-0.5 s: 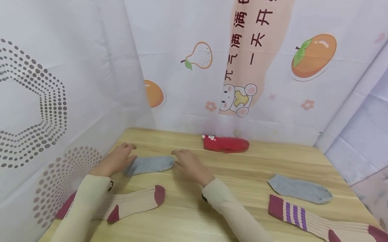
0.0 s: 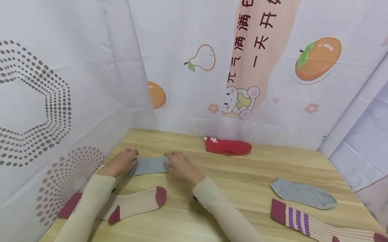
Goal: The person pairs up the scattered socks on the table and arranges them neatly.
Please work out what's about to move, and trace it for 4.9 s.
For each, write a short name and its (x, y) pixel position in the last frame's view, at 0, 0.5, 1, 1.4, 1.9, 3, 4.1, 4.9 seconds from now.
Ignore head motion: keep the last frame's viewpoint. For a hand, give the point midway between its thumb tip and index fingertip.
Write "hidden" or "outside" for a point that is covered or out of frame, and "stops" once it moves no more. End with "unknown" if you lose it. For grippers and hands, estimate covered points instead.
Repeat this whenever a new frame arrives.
gray ankle sock: (150, 165) (152, 166) (152, 170) (152, 171) (154, 167) (164, 165) (180, 172) (198, 184)
left hand: (135, 160) (136, 163) (137, 165) (137, 163) (138, 160) (146, 161) (159, 169) (174, 183)
right hand: (163, 161) (168, 170) (173, 171) (173, 169) (174, 164) (186, 159) (203, 173) (225, 183)

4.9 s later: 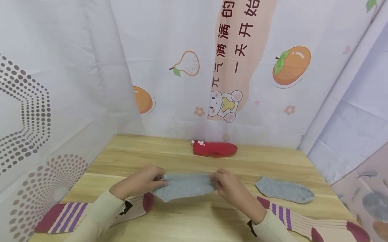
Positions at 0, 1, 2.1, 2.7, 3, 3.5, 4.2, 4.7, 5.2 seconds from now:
gray ankle sock: (185, 186) (223, 199) (222, 212) (238, 212) stops
left hand: (161, 187) (187, 200) (189, 212) (189, 200) (197, 195) (229, 183) (264, 181) (279, 179) (272, 183)
right hand: (211, 184) (237, 200) (239, 217) (242, 209) (251, 198) (270, 182) (298, 175) (308, 177) (308, 186)

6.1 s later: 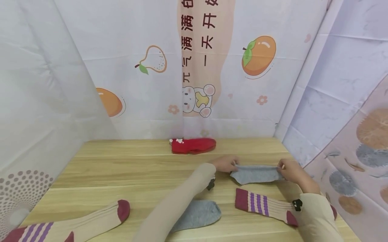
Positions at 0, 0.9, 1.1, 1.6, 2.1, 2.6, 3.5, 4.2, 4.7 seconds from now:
gray ankle sock: (256, 174) (242, 171) (237, 170) (232, 169) (223, 173) (213, 179) (190, 201) (187, 212) (189, 213)
left hand: (239, 170) (222, 167) (219, 166) (213, 165) (202, 171) (190, 178) (168, 200) (164, 210) (169, 204)
right hand: (280, 171) (267, 169) (265, 169) (259, 166) (250, 169) (242, 174) (218, 191) (212, 204) (210, 199)

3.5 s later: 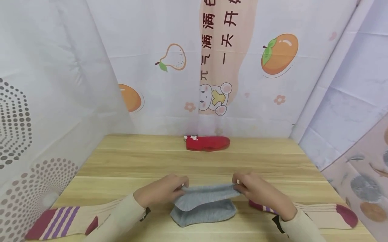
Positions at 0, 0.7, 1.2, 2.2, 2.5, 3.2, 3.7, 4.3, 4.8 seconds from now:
gray ankle sock: (203, 214) (203, 214) (203, 214) (206, 217) (207, 213) (207, 201) (205, 190) (206, 178) (206, 167)
gray ankle sock: (207, 196) (203, 206) (205, 207) (204, 201) (204, 199) (205, 190) (205, 180) (205, 170) (206, 160)
left hand: (184, 194) (181, 203) (186, 197) (198, 226) (199, 224) (198, 209) (198, 195) (201, 181) (202, 169)
right hand: (234, 189) (227, 201) (226, 196) (211, 221) (214, 215) (213, 199) (210, 193) (210, 179) (210, 167)

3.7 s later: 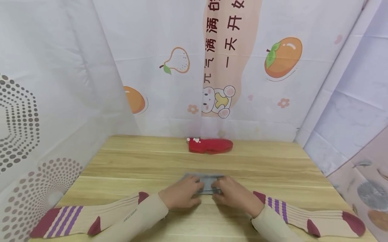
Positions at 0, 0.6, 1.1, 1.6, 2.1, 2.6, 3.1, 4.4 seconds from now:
gray ankle sock: (207, 192) (207, 180) (208, 170) stops
gray ankle sock: (207, 183) (207, 172) (209, 162) (208, 158) stops
left hand: (200, 197) (203, 184) (205, 172) (204, 168) (195, 185) (158, 189) (126, 190) unknown
right hand: (212, 195) (212, 181) (212, 170) (209, 170) (195, 189) (174, 193) (157, 194) (145, 209)

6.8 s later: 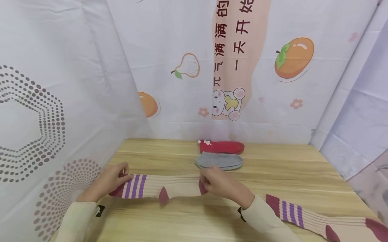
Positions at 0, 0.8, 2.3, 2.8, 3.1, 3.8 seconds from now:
beige sock with purple stripes: (163, 187) (186, 193) (216, 194) (217, 197) (213, 197) (213, 197)
left hand: (127, 178) (150, 181) (183, 187) (184, 192) (183, 190) (207, 190)
right hand: (203, 187) (227, 195) (257, 197) (259, 199) (258, 195) (275, 198)

